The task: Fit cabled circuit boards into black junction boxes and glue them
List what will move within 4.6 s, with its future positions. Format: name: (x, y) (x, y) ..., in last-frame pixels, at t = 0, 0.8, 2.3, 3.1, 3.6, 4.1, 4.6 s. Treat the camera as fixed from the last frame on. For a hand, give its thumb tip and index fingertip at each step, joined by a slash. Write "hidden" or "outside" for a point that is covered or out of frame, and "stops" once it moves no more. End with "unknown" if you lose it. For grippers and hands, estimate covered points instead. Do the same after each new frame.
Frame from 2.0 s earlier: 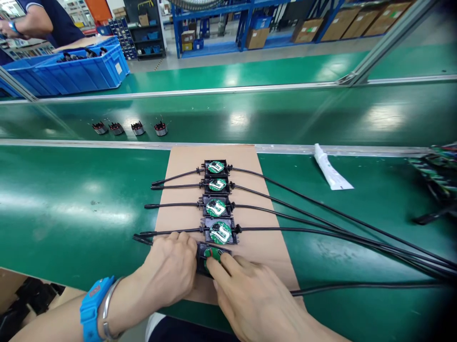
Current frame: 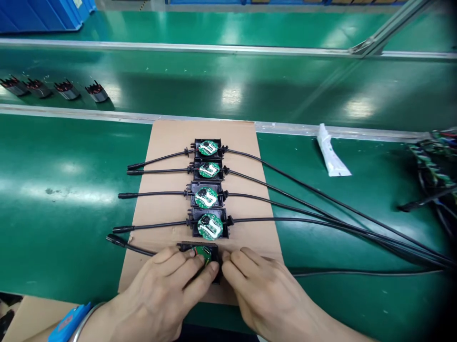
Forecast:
left hand: (180, 289)/(217, 265) (197, 304)/(216, 270) (187, 220)/(193, 222) (179, 227)/(176, 229) (198, 235)/(208, 230) (195, 241)/(213, 234) (200, 246)/(219, 228)
right hand: (238, 277)/(224, 281) (229, 265)/(220, 274) (224, 238)/(205, 222) (223, 238)/(198, 221) (236, 243)/(223, 227) (237, 218)/(239, 230) (241, 227)/(231, 228)

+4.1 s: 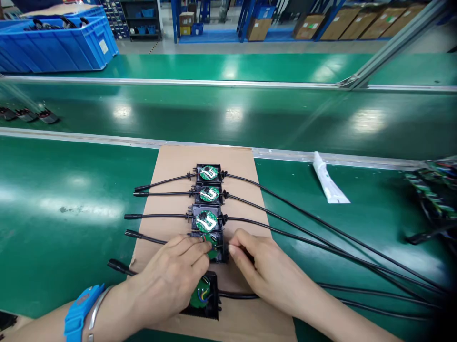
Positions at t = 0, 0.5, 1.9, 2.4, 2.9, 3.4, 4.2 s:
cabled circuit board in black junction box: (210, 246) (211, 247) (206, 256) stops
cabled circuit board in black junction box: (207, 220) (207, 220) (210, 220) (206, 215) (205, 215) (199, 215) (202, 219)
left hand: (194, 269)/(212, 262) (199, 274)/(218, 255) (180, 219)/(187, 220) (186, 215)/(190, 218) (180, 223)/(187, 224) (183, 217)/(186, 219) (192, 230)/(198, 237)
right hand: (234, 246)/(237, 259) (240, 255)/(230, 256) (252, 241)/(234, 243) (224, 232)/(211, 223) (220, 231)/(212, 227) (195, 236)/(202, 244) (224, 226)/(221, 233)

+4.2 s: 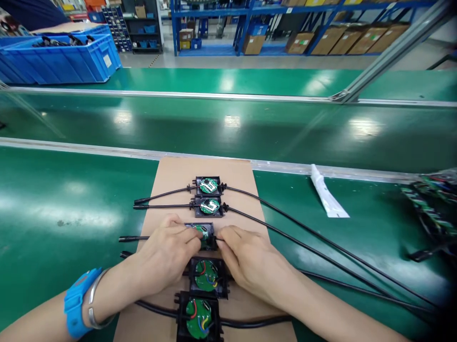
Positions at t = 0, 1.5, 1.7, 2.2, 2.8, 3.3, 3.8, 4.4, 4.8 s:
cabled circuit board in black junction box: (202, 235) (206, 236) (205, 236) hidden hidden hidden hidden hidden (197, 265)
left hand: (191, 246)/(197, 253) (192, 256)/(212, 236) (192, 259)/(212, 240) (184, 207)/(188, 210) (191, 205)/(196, 204) (186, 207)/(192, 207) (190, 208)/(191, 207) (191, 205)/(194, 206) (199, 222)/(203, 223)
right hand: (224, 242)/(221, 249) (224, 234)/(214, 239) (225, 238)/(215, 242) (242, 214)/(233, 211) (227, 218)/(218, 217) (216, 215)/(217, 220) (211, 215)/(208, 211) (211, 215)/(206, 210) (229, 226)/(226, 225)

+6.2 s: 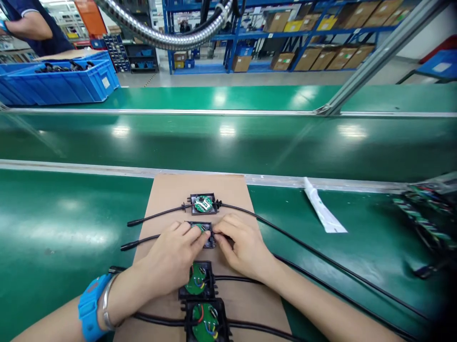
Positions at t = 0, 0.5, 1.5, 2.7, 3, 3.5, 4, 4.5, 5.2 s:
cabled circuit board in black junction box: (202, 234) (201, 233) (199, 245) stops
cabled circuit board in black junction box: (203, 203) (203, 203) (204, 208) (203, 211) stops
left hand: (188, 252)/(209, 233) (186, 253)/(209, 237) (189, 202)/(189, 200) (190, 211)/(192, 214) (186, 208)/(190, 207) (179, 214)/(192, 203) (189, 215)/(197, 210) (198, 221)/(199, 224) (192, 226)/(210, 215)
right hand: (221, 234)/(214, 237) (221, 234)/(214, 238) (235, 215)/(216, 212) (214, 221)/(209, 222) (213, 220)/(211, 222) (213, 222)/(208, 222) (221, 227)/(207, 214) (216, 211)/(216, 219) (219, 213)/(218, 213)

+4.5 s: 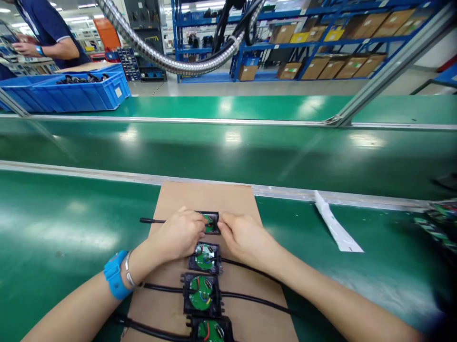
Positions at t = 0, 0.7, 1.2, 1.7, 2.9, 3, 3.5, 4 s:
cabled circuit board in black junction box: (205, 257) (205, 257) (205, 257) (205, 257) (205, 257) (205, 257) (199, 260) (200, 273)
left hand: (204, 232)/(205, 235) (198, 237)/(216, 226) (198, 238)/(218, 231) (197, 238)/(218, 228) outside/(161, 339) outside (169, 280)/(188, 258) outside/(169, 303)
right hand: (223, 223)/(222, 231) (225, 224)/(224, 224) (230, 225)/(225, 233) (226, 223)/(222, 226) outside/(240, 332) outside (167, 285)/(183, 261) (226, 340)/(218, 282)

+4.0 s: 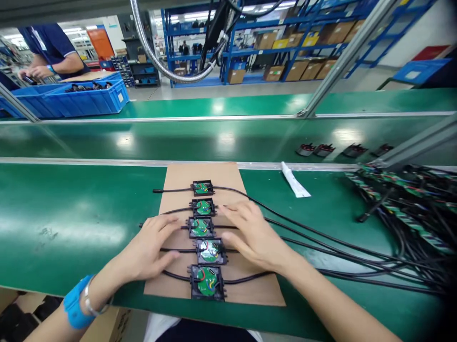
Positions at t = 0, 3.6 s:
left hand: (176, 255)/(185, 227) (37, 312)/(32, 308)

